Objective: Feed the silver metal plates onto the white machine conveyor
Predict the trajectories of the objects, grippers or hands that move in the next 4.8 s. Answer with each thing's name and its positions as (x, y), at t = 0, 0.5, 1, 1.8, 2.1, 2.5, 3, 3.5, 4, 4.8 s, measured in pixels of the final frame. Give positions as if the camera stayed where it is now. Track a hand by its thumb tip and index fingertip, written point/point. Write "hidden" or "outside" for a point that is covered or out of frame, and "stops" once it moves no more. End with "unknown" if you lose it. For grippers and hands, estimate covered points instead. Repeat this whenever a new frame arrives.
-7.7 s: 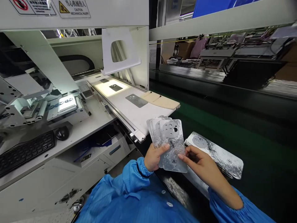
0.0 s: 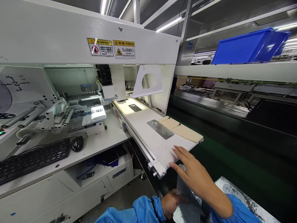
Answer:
silver metal plate: hidden (192, 202) (199, 202) (201, 201) (202, 201) (203, 204) (205, 207) (204, 209) (206, 211) (207, 210)
silver metal plate: (187, 203) (182, 197) (181, 193) (183, 194) (183, 193) (184, 197) stops
left hand: (187, 193)/(193, 205) (188, 199)/(194, 200) (191, 203)/(192, 197) (195, 207)/(192, 198) (195, 207)/(192, 199) (192, 205)/(192, 198) (192, 202)/(191, 194) (192, 202)/(192, 194) stops
right hand: (171, 161)/(172, 149) (210, 201)/(207, 199) (206, 203)/(212, 212) (211, 202)/(209, 206) (211, 202)/(209, 206) (211, 201)/(208, 204) (212, 202)/(209, 206) (210, 202)/(207, 206) (210, 202)/(206, 205) (210, 200)/(203, 197)

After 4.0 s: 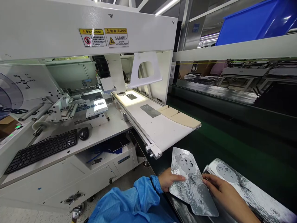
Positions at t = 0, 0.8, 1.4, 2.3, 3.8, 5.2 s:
silver metal plate: (198, 185) (199, 185) (194, 182) (193, 180) (164, 122) (159, 116)
left hand: (187, 180)/(188, 173) (186, 179)/(186, 174) (185, 178)/(187, 171) (185, 178)/(186, 170) (184, 176)/(191, 174) (177, 168)/(186, 173)
right hand: (202, 177)/(200, 180) (203, 176)/(199, 175) (201, 195)/(198, 180) (204, 196)/(197, 177) (164, 138)/(166, 130) (188, 160)/(186, 156)

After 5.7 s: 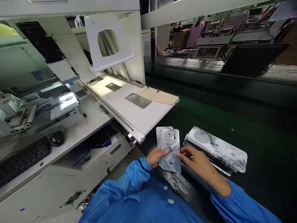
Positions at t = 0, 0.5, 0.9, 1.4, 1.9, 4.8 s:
silver metal plate: (171, 151) (183, 145) (180, 148) (174, 152) stops
left hand: (169, 151)/(171, 148) (164, 146)/(167, 147) (167, 148)/(170, 147) (168, 149)/(169, 145) stops
right hand: (176, 152)/(178, 154) (188, 146)/(190, 146) (185, 148)/(187, 149) (181, 155)/(183, 148) (183, 160)/(181, 151) unknown

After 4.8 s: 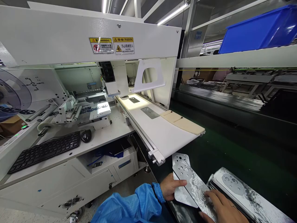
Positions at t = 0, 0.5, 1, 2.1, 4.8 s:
silver metal plate: (195, 188) (195, 187) (211, 171) (170, 130) (160, 120)
silver metal plate: (184, 180) (184, 180) (185, 180) (184, 184) (194, 183)
left hand: (188, 184)/(190, 178) (189, 186)/(191, 178) (191, 191)/(193, 181) (192, 194)/(195, 180) (181, 174)/(191, 186)

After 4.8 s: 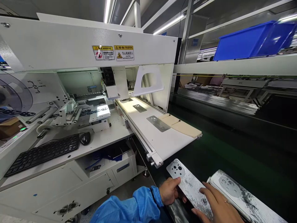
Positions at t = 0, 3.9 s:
left hand: (178, 177)/(188, 188) (187, 194)/(192, 194)

